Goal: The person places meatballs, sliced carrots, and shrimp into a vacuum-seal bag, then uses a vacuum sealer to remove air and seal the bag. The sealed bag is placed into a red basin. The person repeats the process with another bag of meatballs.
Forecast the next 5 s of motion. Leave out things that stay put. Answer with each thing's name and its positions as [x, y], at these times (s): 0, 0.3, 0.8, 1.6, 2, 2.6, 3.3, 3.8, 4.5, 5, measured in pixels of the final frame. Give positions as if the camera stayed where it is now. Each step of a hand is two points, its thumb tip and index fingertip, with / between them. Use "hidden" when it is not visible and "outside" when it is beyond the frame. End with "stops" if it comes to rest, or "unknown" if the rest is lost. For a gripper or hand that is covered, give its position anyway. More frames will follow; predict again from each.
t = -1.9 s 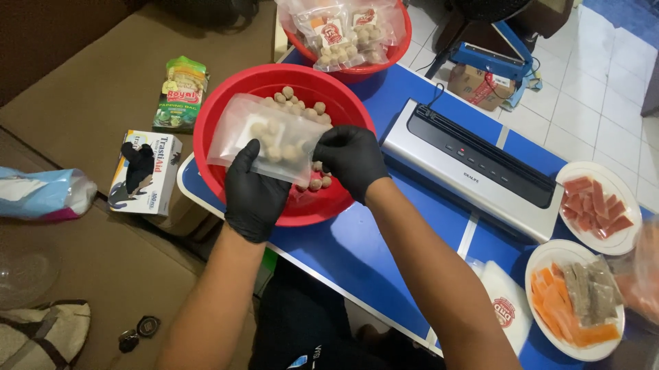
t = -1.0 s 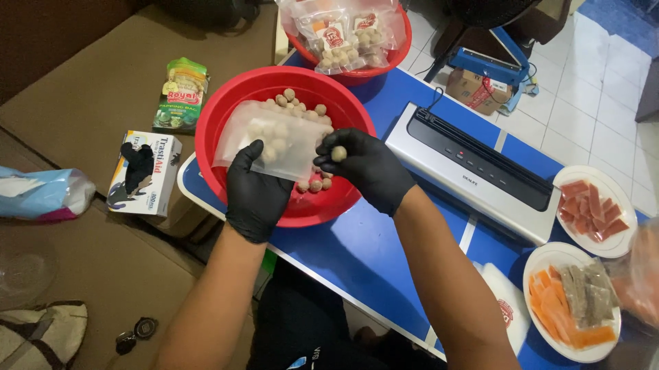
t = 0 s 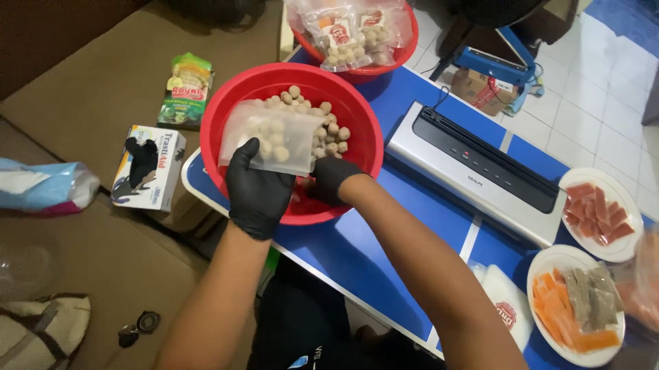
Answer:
clear vacuum-seal bag: [271, 139] [270, 138] [265, 136] [269, 137] [270, 138] [266, 137] [264, 138] [273, 138] [372, 198] [451, 245]
beige meatball: hidden hidden [325, 143] [295, 157] [299, 159] [295, 159] [294, 159] [299, 164] hidden hidden
beige meatball: hidden hidden hidden [327, 143] [314, 143] [291, 142] [290, 143] [296, 146] hidden hidden
beige meatball: hidden hidden hidden hidden hidden hidden [336, 134] [317, 144] hidden hidden
left hand: [260, 133]/[265, 123] [257, 134]/[264, 126] [252, 132]/[260, 122] [254, 131]/[266, 124] [260, 130]/[275, 125] [256, 133]/[271, 128] [255, 134]/[265, 129] [262, 136]/[273, 130] [361, 218]/[364, 208] [451, 270]/[461, 254]
right hand: [300, 193]/[309, 180] [298, 187]/[295, 175] [324, 149]/[326, 126] [316, 144]/[320, 123] [309, 155]/[319, 136] [323, 184]/[321, 171] [327, 142]/[325, 121] [315, 156]/[326, 135] [431, 230]/[417, 225] [494, 286]/[493, 285]

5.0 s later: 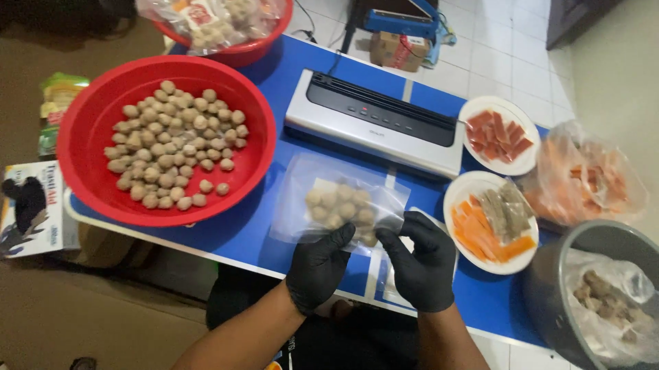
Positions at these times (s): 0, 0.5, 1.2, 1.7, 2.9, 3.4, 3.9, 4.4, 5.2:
clear vacuum-seal bag: [339, 203] [409, 207] [398, 209] [390, 210] [384, 208] [380, 208] [384, 205] stops
left hand: [349, 228]/[357, 210] [370, 239]/[380, 216] [385, 238]/[383, 210] [394, 218]/[382, 202] [377, 212]/[373, 218] [355, 191]/[367, 207] [382, 219]/[375, 215] [365, 204]/[365, 210] [382, 224]/[369, 212]
right hand: [377, 230]/[377, 229] [439, 207]/[442, 204] [434, 204]/[432, 205] [401, 197]/[405, 192] [372, 208]/[378, 204] [387, 207]/[388, 207] [380, 209]/[387, 205] stops

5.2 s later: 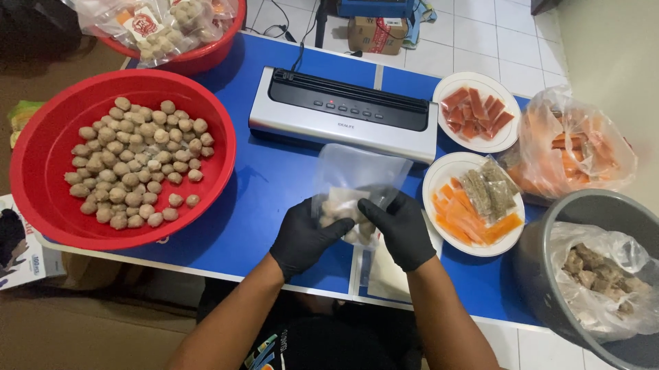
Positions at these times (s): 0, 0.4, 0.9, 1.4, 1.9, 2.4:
left hand: [355, 215]/[343, 203] [356, 212]/[343, 198] [334, 193]/[336, 190] [321, 190]/[327, 192] [335, 194]/[337, 202] [328, 206]/[354, 204]
right hand: [355, 204]/[359, 199] [361, 205]/[369, 196] [349, 214]/[352, 213] [355, 195]/[360, 216] [370, 200]/[368, 206] [370, 204]/[368, 202]

